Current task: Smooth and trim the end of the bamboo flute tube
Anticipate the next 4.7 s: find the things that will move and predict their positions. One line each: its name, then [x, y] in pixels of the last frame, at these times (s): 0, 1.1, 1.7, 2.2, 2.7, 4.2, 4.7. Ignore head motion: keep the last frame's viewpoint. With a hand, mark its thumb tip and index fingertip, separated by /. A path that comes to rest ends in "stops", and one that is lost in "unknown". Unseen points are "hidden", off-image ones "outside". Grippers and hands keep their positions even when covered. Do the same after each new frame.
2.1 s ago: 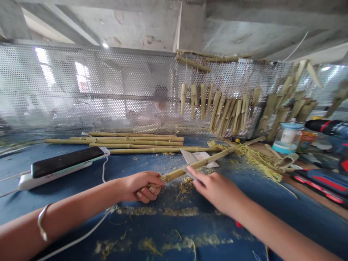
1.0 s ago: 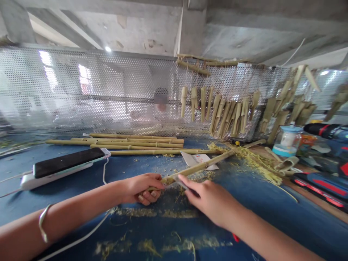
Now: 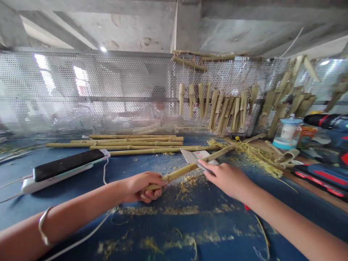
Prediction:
dark-handled knife with red strap: [207, 170] [196, 183] [206, 172] [192, 184] [199, 174] [192, 192] [202, 177]
left hand: [167, 183]/[165, 186] [168, 181]/[166, 190] [168, 183]/[166, 190] [163, 190]/[169, 189] [161, 190]/[169, 188] [164, 195]/[169, 193] [164, 196]/[169, 194]
right hand: [208, 171]/[200, 161] [198, 181]/[187, 169] [203, 175]/[196, 164] [195, 181]/[185, 168] [195, 179]/[187, 167] [193, 188]/[181, 174] [200, 180]/[190, 168]

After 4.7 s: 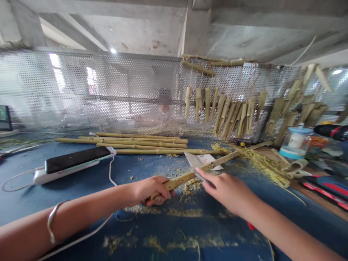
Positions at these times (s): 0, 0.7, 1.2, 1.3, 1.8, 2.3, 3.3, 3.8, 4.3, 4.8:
dark-handled knife with red strap: [207, 181] [218, 171] [204, 184] [210, 174] [220, 170] [217, 172] [206, 182] [208, 180] [206, 182] [201, 186]
right hand: [204, 183]/[195, 170] [217, 173]/[210, 163] [205, 182]/[194, 170] [210, 177]/[202, 166] [219, 172]/[213, 162] [214, 175]/[207, 163] [206, 185]/[195, 171] [207, 184]/[198, 170] [205, 188]/[194, 172] [207, 185]/[196, 170]

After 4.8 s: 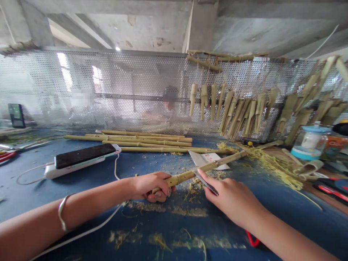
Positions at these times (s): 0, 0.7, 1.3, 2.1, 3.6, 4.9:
dark-handled knife with red strap: [207, 185] [207, 183] [205, 185] [213, 180] [217, 175] [215, 179]
left hand: [168, 193]/[176, 190] [168, 193]/[175, 189] [170, 195]/[176, 190] [179, 186]/[177, 191] [178, 191]/[175, 189] [176, 183]/[176, 187]
right hand: [213, 184]/[201, 169] [210, 187]/[198, 170] [209, 188]/[196, 171] [214, 183]/[203, 169] [218, 179]/[208, 165] [216, 182]/[205, 168]

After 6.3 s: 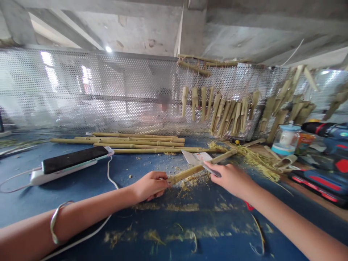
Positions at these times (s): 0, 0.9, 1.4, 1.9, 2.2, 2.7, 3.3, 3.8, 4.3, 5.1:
dark-handled knife with red strap: [213, 171] [210, 172] [199, 182] [212, 171] [203, 177] [206, 175] [204, 178] [193, 184] [208, 170] [197, 173]
left hand: [170, 183]/[169, 188] [171, 182]/[169, 188] [171, 182]/[170, 188] [170, 184]/[170, 189] [171, 183]/[170, 188] [171, 183]/[168, 188] [172, 185]/[167, 188] [172, 184]/[166, 187] [171, 179]/[170, 186] [167, 172]/[168, 180]
right hand: [212, 176]/[202, 163] [211, 176]/[201, 163] [205, 182]/[193, 168] [212, 176]/[203, 164] [207, 179]/[195, 167] [207, 180]/[197, 166] [203, 182]/[194, 169] [200, 183]/[190, 168] [207, 174]/[199, 163] [199, 170]/[191, 161]

